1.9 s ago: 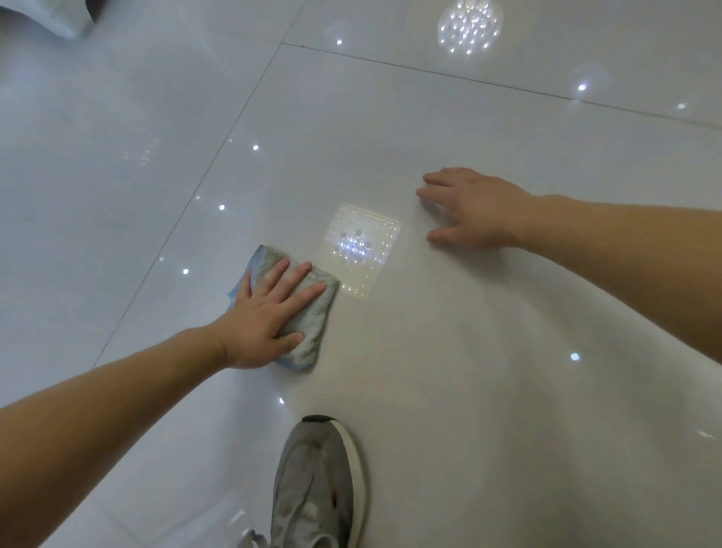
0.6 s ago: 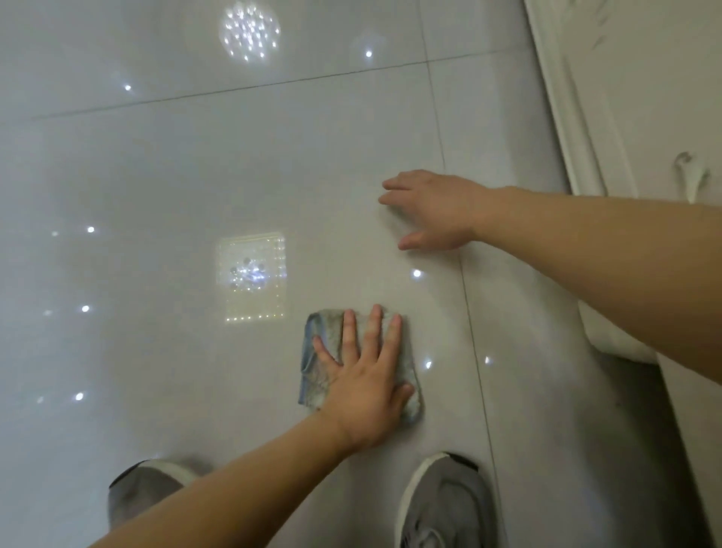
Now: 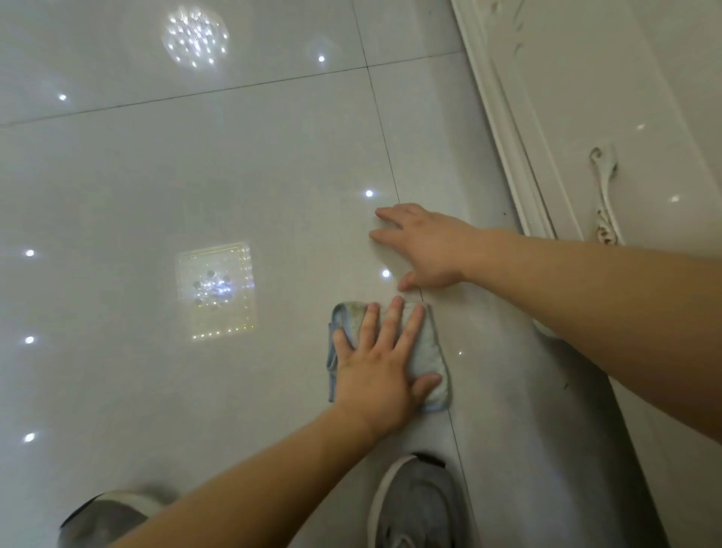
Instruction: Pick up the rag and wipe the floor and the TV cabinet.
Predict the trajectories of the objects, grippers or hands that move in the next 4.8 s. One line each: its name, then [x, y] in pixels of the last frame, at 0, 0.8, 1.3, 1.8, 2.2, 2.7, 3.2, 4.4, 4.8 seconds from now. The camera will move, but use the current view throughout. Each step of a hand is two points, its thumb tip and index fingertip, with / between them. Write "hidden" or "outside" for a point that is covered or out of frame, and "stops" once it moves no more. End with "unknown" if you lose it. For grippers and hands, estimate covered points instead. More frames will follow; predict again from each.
light blue-grey rag: [388, 354] [381, 354] [380, 354] [425, 383] [395, 459] [195, 516] outside outside outside
left hand: [440, 366]/[417, 300] [410, 385]/[410, 305] [408, 384]/[411, 304] [466, 401]/[453, 333] [431, 475]/[417, 408] [218, 530]/[212, 461] outside/[25, 494] outside outside
right hand: [397, 285]/[370, 226] [403, 292]/[373, 233] [402, 293]/[373, 231] [401, 292]/[377, 226] [371, 341]/[355, 285] [261, 387]/[243, 330] [147, 432]/[121, 380] [120, 430]/[91, 379] [196, 422]/[176, 379]

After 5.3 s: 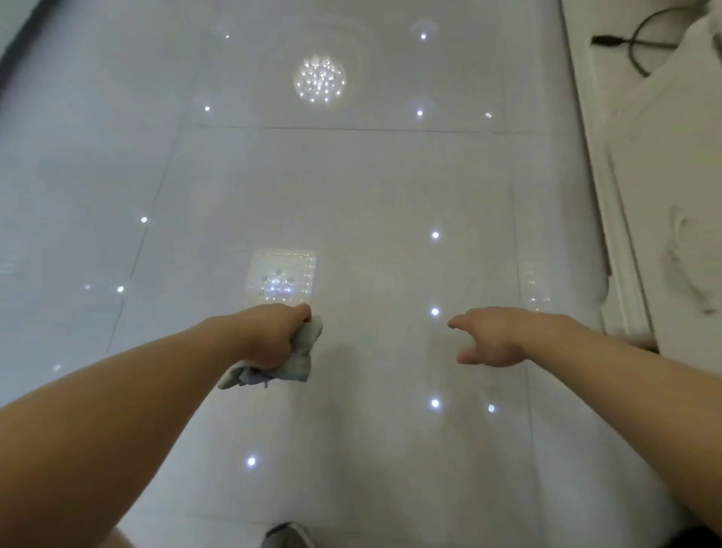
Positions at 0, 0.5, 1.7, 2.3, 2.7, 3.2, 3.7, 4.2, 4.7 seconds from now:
light blue-grey rag: [283, 356] [300, 313] hidden hidden hidden hidden hidden hidden hidden
left hand: [280, 342]/[298, 334] [304, 286]/[338, 261] unknown
right hand: [454, 352]/[448, 316] [592, 372]/[586, 312] unknown

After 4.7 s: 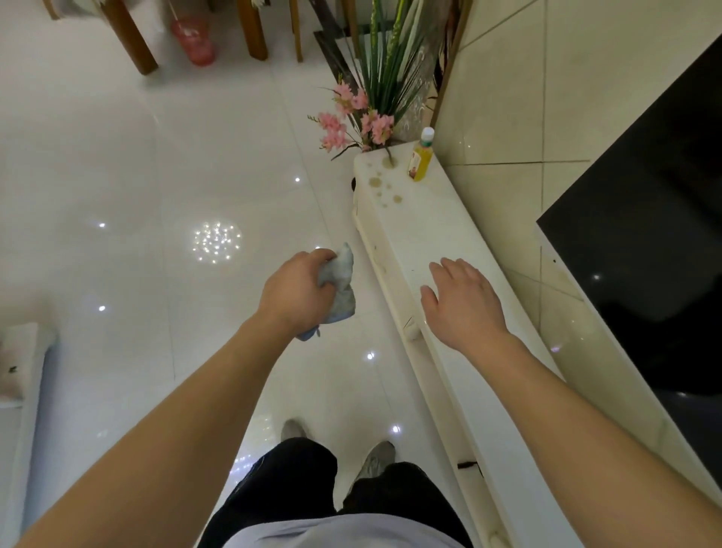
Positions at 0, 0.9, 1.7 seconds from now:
light blue-grey rag: [336, 290] [391, 158] [437, 153]
left hand: [326, 279]/[337, 260] [390, 152]/[396, 149] [437, 144]/[442, 147]
right hand: [428, 286]/[436, 264] [450, 178]/[465, 174] [473, 176]/[485, 182]

